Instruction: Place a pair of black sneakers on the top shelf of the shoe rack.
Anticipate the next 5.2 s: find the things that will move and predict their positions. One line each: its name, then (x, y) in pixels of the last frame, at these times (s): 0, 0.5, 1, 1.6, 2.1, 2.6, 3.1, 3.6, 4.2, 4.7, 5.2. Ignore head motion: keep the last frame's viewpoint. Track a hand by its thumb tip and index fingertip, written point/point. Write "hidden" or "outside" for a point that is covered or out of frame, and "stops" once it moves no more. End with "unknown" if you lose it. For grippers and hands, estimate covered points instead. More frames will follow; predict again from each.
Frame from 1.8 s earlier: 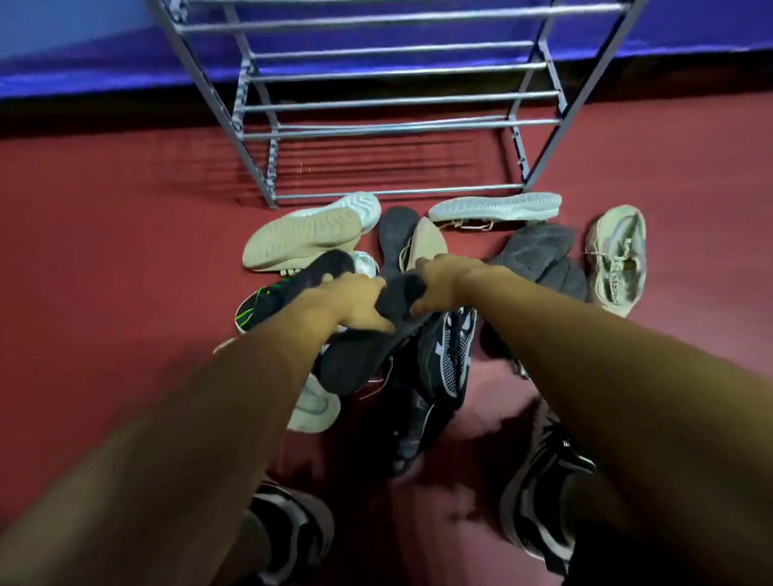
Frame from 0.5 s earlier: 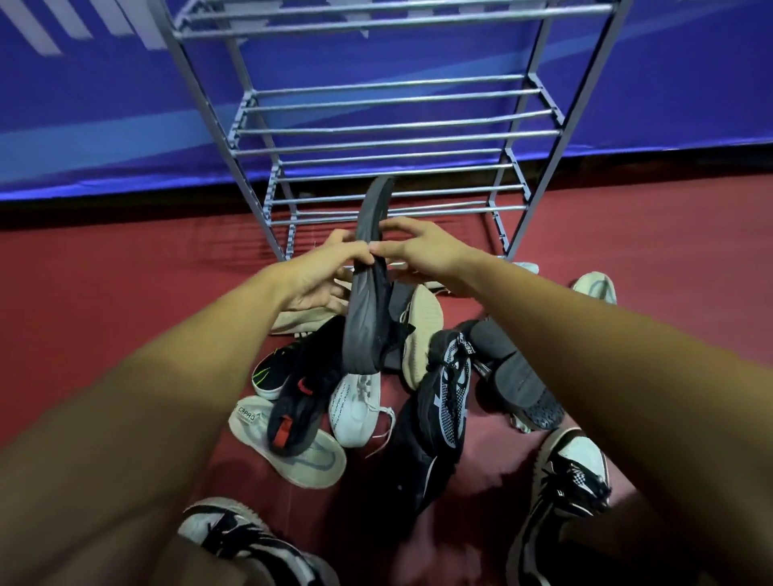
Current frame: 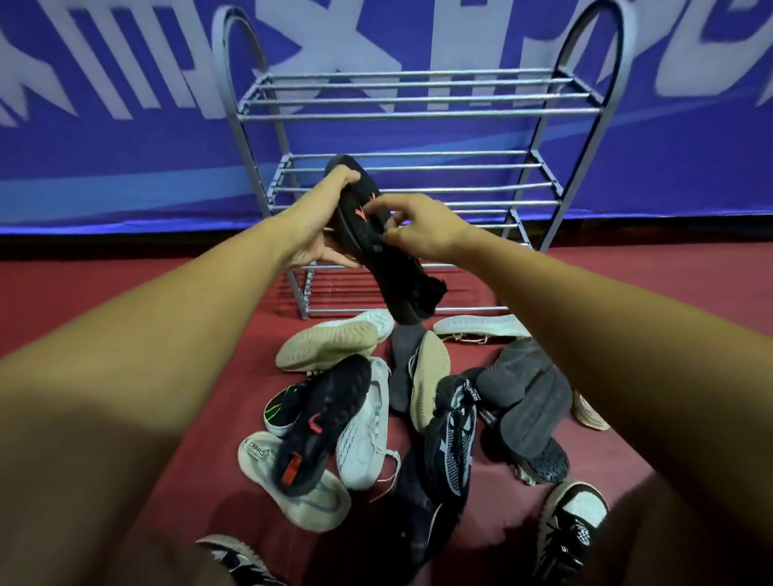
black sneaker with orange marks: (380, 242) (339, 209) (350, 128) (316, 100) (280, 86) (272, 84) stops
left hand: (362, 179)/(373, 204) (278, 173)/(291, 178) (288, 171)/(301, 160) (296, 143)/(298, 148) (273, 121)/(279, 132) (264, 106)/(275, 123) (293, 129)/(306, 156) (354, 212)/(355, 229) (430, 334)/(417, 341) (428, 390)/(420, 387) (404, 394)/(400, 380)
right hand: (389, 237)/(364, 214) (381, 207)/(374, 203) (345, 143)/(355, 160) (320, 121)/(333, 113) (291, 121)/(307, 108) (286, 115)/(299, 119) (327, 148)/(329, 153) (382, 220)/(387, 228) (461, 356)/(473, 349) (483, 393)/(477, 370) (423, 393)/(431, 375)

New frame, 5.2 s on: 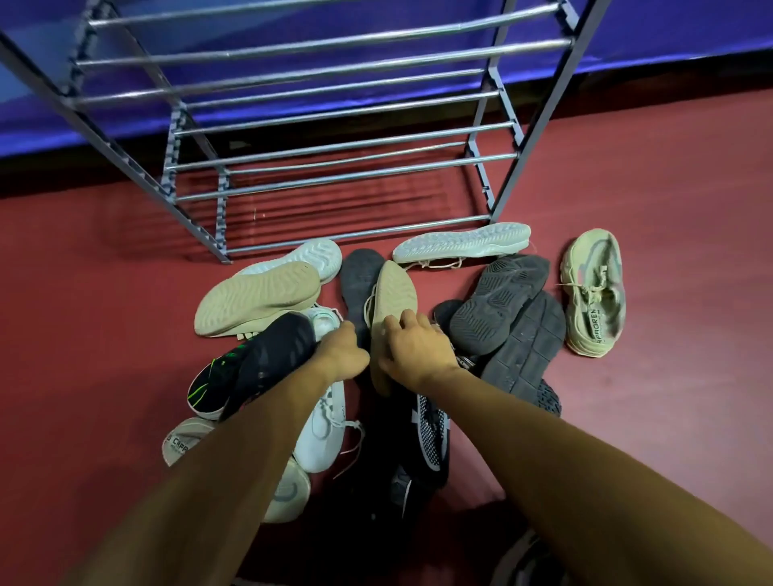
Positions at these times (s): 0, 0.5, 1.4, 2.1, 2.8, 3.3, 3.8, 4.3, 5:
black and white mesh sneaker: (359, 296) (359, 296) (365, 304) (349, 316) (341, 332) (343, 342) (350, 353) stops
left hand: (358, 358)/(353, 335) (350, 364)/(341, 334) (367, 360)/(352, 329) (348, 346)/(351, 331) (337, 357)/(334, 354) (334, 387)/(327, 379) (338, 380)/(333, 390) (374, 378)/(370, 383) (438, 375)/(439, 375)
right hand: (381, 356)/(391, 328) (384, 362)/(388, 337) (387, 354)/(394, 335) (367, 365)/(353, 318) (416, 366)/(402, 347) (429, 392)/(428, 383) (429, 410)/(429, 394) (439, 411)/(440, 390) (476, 383)/(487, 362)

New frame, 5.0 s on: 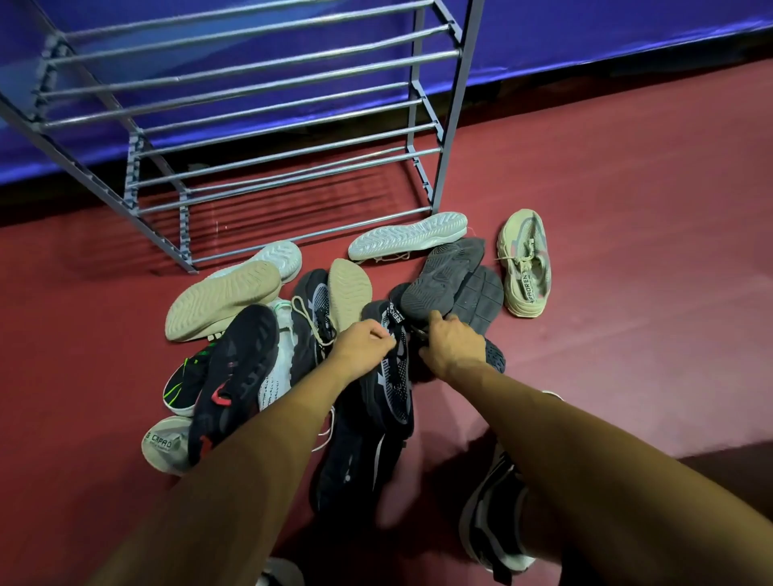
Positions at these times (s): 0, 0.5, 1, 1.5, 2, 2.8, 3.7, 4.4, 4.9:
black sneaker with orange marks: (476, 306) (469, 312) (479, 308) (408, 223) (264, 68) outside outside outside outside
left hand: (391, 340)/(392, 340) (447, 348)/(445, 339) (441, 344)/(439, 315) (344, 296)/(350, 248) (167, 192)/(155, 117) (99, 37)/outside outside outside outside
right hand: (426, 344)/(435, 326) (445, 335)/(481, 332) (460, 291)/(505, 315) (434, 159)/(473, 207) outside/(320, 24) outside outside outside outside

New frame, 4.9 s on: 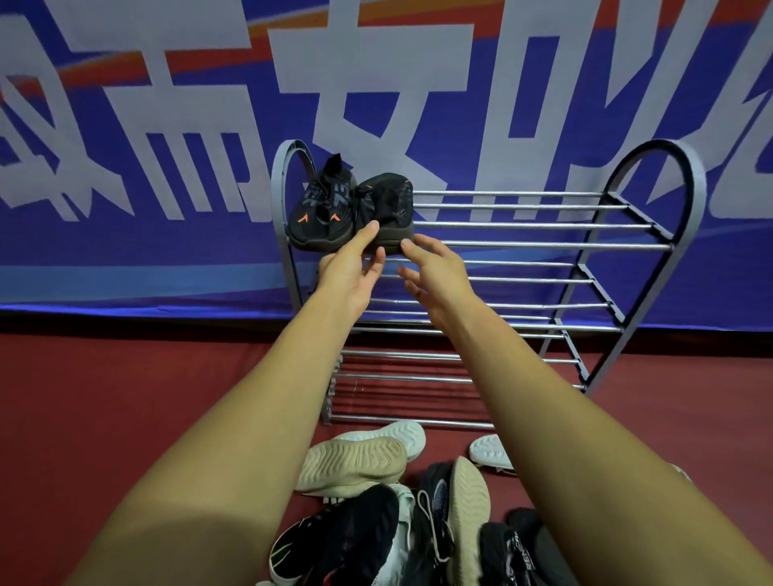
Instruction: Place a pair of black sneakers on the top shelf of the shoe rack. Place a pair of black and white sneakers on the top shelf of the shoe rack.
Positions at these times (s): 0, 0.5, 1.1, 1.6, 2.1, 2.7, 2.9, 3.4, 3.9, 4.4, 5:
black and white mesh sneaker: (507, 556) (507, 556) (507, 556) outside outside (489, 511) (482, 452) (478, 347) (466, 248) (462, 214) (451, 214)
left hand: (380, 228)/(370, 235) (439, 313)/(430, 315) (461, 464)/(456, 465) outside outside (448, 525)/(454, 499) (436, 466)/(444, 443) (430, 379)/(445, 349) (441, 272)/(446, 253) (452, 254)/(449, 259) (444, 242)/(442, 249)
right hand: (405, 241)/(413, 235) (440, 317)/(440, 322) (462, 476)/(476, 487) outside outside (511, 492)/(483, 475) (501, 437)/(476, 410) (496, 336)/(499, 304) (485, 282)/(489, 290) (474, 248)/(476, 242) (471, 233)/(470, 238)

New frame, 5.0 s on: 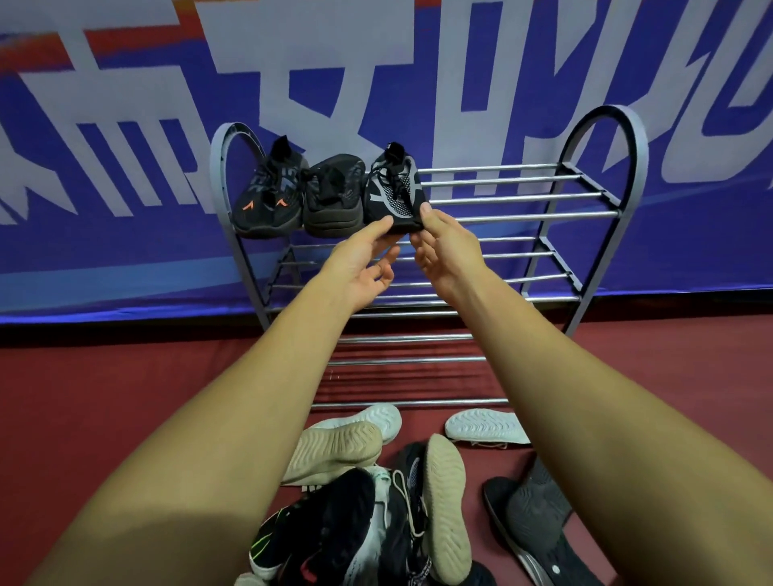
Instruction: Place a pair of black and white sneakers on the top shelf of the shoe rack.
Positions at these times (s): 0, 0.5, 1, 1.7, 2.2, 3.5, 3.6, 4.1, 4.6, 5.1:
black and white mesh sneaker: (406, 512) (406, 512) (406, 512) (406, 518) (411, 526) (457, 342) (466, 322) (479, 224) (471, 190) (463, 188)
beige sneaker: (447, 509) (447, 509) (447, 509) (446, 506) (431, 508) stops
left hand: (393, 222)/(394, 229) (410, 279)/(409, 292) (409, 413)/(411, 415) (415, 543)/(395, 532) (425, 533)/(399, 544) (442, 381)/(447, 370) (450, 359)/(456, 359) (493, 279)/(483, 282) (488, 229)/(479, 237) (473, 208)/(472, 217)
right hand: (420, 210)/(423, 216) (433, 286)/(434, 293) (430, 416)/(438, 420) (435, 526)/(445, 524) (427, 521)/(431, 517) (471, 362)/(475, 355) (481, 338)/(486, 338) (508, 236)/(491, 255) (504, 214)/(487, 249) (479, 208)/(476, 229)

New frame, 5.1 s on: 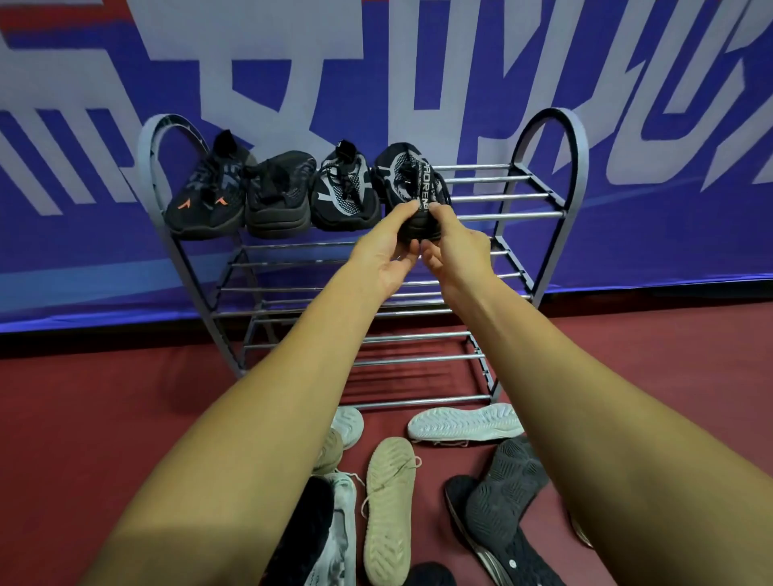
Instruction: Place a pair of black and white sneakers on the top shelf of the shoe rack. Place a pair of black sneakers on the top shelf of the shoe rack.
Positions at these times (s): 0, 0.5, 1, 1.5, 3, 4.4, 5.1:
black sneaker with red tabs: (302, 532) (302, 532) (302, 532) (302, 532) (275, 579) (398, 448) (483, 261)
left hand: (421, 208)/(420, 218) (422, 209)/(419, 222) (405, 247)/(400, 254) (382, 355)/(372, 356) (259, 584)/(242, 552) (371, 444)/(378, 454) (480, 338)/(479, 339)
right hand: (427, 208)/(424, 230) (425, 200)/(418, 225) (446, 245)/(455, 266) (418, 356)/(428, 369) (301, 561)/(315, 576) (418, 427)/(426, 436) (526, 243)/(520, 264)

